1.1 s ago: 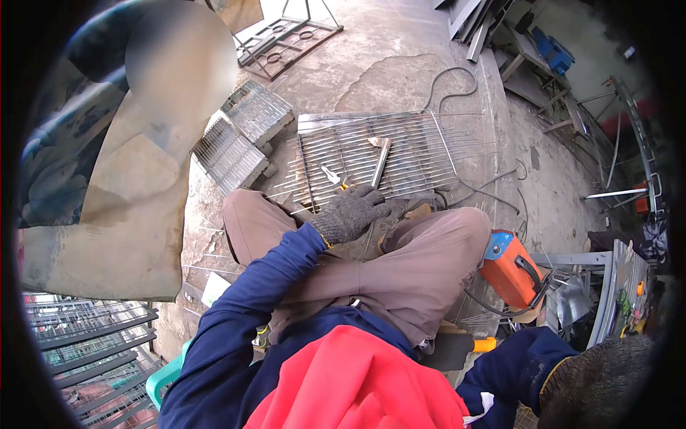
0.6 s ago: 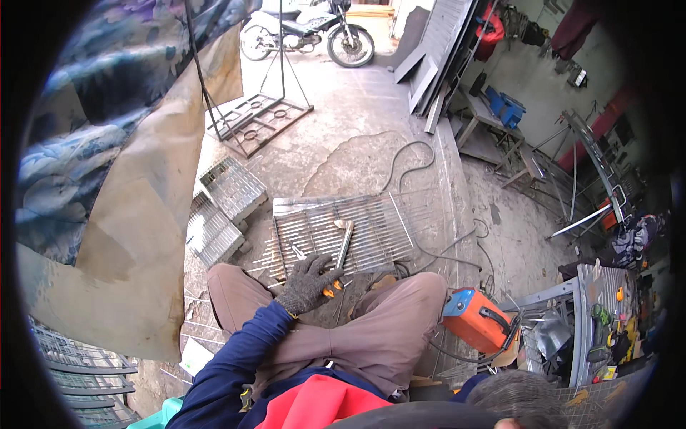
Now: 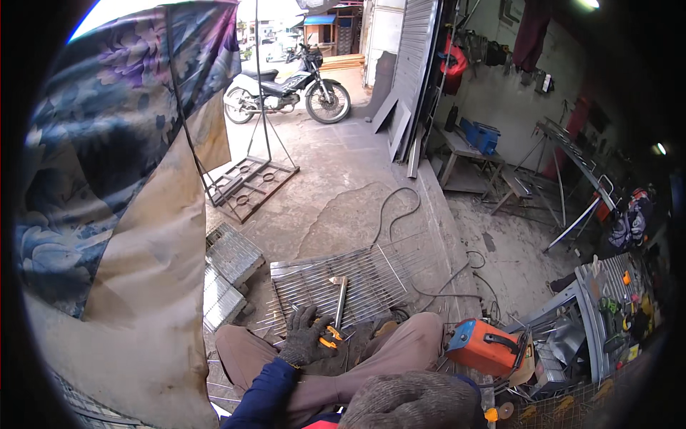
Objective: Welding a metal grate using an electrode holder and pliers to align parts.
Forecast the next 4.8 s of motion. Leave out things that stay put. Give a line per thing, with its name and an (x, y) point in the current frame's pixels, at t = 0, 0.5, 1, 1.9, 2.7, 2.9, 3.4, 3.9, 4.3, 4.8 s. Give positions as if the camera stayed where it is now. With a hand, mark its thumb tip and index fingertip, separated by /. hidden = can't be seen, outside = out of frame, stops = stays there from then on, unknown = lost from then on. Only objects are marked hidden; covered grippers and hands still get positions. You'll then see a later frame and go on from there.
left hand: (337, 354)/(333, 321) (338, 354)/(333, 320) (330, 348)/(320, 319) (215, 282)/(215, 287) (219, 286)/(219, 294) (220, 287)/(218, 295) (220, 295)/(219, 297) (225, 293)/(224, 297) (227, 290)/(225, 298) (233, 297)/(230, 303)
right hand: outside outside/(427, 428) (396, 397)/(384, 380) (384, 352)/(389, 347) (387, 349)/(392, 344) (387, 351)/(392, 346) (390, 348)/(394, 344) (392, 350)/(396, 348) stops

